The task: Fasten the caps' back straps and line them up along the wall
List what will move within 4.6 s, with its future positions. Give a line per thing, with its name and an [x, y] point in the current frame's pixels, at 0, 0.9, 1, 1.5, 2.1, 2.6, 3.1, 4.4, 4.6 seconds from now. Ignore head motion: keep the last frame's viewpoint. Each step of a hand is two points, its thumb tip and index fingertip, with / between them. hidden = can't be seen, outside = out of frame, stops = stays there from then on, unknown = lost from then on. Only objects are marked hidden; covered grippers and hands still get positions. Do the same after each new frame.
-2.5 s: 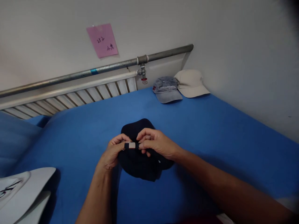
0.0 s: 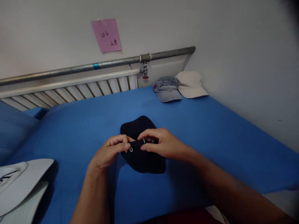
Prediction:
left hand: [130, 144]/[125, 151] [130, 147]/[126, 151] [130, 149]/[126, 153] [131, 149]/[128, 153] [131, 144]/[128, 149] [133, 151]/[135, 143] [135, 149]/[137, 145] [139, 144]/[137, 136] [139, 143]/[137, 135]
right hand: [141, 148]/[137, 142] [141, 150]/[140, 149] [141, 150]/[142, 151] [139, 146]/[144, 148] [139, 142]/[142, 143] [142, 144]/[144, 143] [140, 143]/[143, 141] [144, 146]/[150, 149] [144, 146]/[150, 150]

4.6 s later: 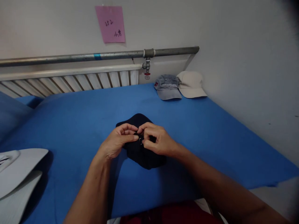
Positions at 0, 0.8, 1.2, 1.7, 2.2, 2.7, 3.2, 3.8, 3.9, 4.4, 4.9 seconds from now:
navy baseball cap: [142, 146] [141, 146] [141, 146] [141, 146] [141, 146] [141, 147] [141, 147] [144, 144] [144, 145] [145, 145] [147, 144]
left hand: [140, 137]/[137, 130] [138, 134]/[135, 128] [138, 135]/[135, 130] [137, 137]/[134, 131] [138, 136]/[134, 132] [137, 139]/[135, 131] [137, 140]/[134, 134] [134, 137]/[131, 131] [134, 137]/[131, 132] [138, 143]/[138, 132] [143, 150]/[143, 144]
right hand: [144, 140]/[150, 144] [141, 137]/[144, 140] [141, 138]/[144, 141] [140, 139]/[142, 142] [140, 142]/[141, 144] [141, 140]/[142, 143] [139, 142]/[139, 144] [150, 138]/[144, 136] [151, 138]/[146, 137] [151, 138]/[148, 137] [157, 135]/[149, 136]

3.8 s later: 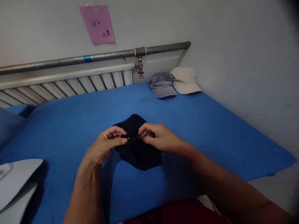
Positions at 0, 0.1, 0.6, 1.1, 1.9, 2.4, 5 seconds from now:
navy baseball cap: [139, 146] [139, 146] [140, 147] [141, 146] [142, 147] [139, 145] [115, 163]
left hand: [128, 139]/[125, 134] [128, 140]/[125, 134] [132, 146]/[132, 134] [137, 152]/[137, 146] [138, 150]/[137, 152] [126, 148]/[127, 151] unknown
right hand: [145, 139]/[138, 138] [146, 139]/[140, 138] [145, 139]/[142, 139] [151, 136]/[143, 137] [147, 140]/[141, 141] [157, 139]/[151, 133] [140, 140]/[137, 137]

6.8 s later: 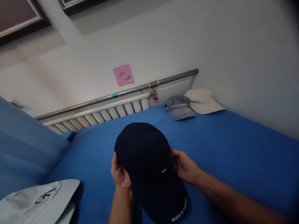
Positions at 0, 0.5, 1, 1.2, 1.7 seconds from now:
navy baseball cap: [149, 169] [148, 172] [152, 159] [150, 161] [148, 158]
left hand: [118, 153]/[120, 145] [116, 152]/[119, 144] [131, 154]/[133, 145] [130, 155]/[131, 144] [130, 157]/[133, 144]
right hand: [167, 154]/[169, 152] [168, 157]/[166, 154] [170, 150]/[170, 147] [172, 151]/[171, 147] [173, 146]/[173, 147]

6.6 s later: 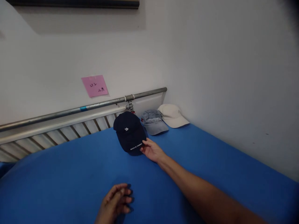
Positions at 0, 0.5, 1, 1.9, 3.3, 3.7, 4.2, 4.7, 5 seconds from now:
navy baseball cap: [129, 132] [132, 126] stops
white CK logo cap: hidden hidden hidden hidden [116, 202] [121, 199] [115, 203] [123, 215] [124, 215]
right hand: [142, 142]/[146, 140] [141, 133]/[145, 132] [144, 140]/[146, 131] [131, 174]/[129, 175] [138, 192]/[140, 196] [138, 184]/[140, 184] outside [134, 198]/[130, 202] [134, 205]/[127, 206]

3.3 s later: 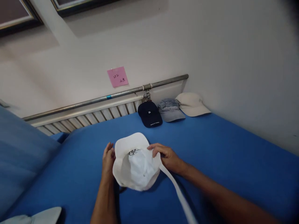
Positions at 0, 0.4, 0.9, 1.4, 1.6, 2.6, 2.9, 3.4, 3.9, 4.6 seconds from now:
white CK logo cap: [137, 162] [140, 157] [137, 159] [142, 167] [142, 167] [144, 167] [145, 168] [144, 168] [145, 168] [147, 169]
left hand: [114, 147]/[112, 143] [130, 165]/[129, 157] [127, 160]/[129, 159] [136, 162]/[139, 164] [136, 158]/[139, 165] [137, 166]/[138, 166] [135, 166]/[136, 164] [134, 166]/[135, 165] [136, 166]/[137, 165] [137, 166]/[137, 165]
right hand: [153, 156]/[155, 159] [153, 151]/[155, 152] [152, 180]/[148, 184] [150, 160]/[147, 162] [150, 164]/[145, 164] [145, 161]/[147, 163] [146, 164]/[148, 166] [145, 168]/[146, 169] stops

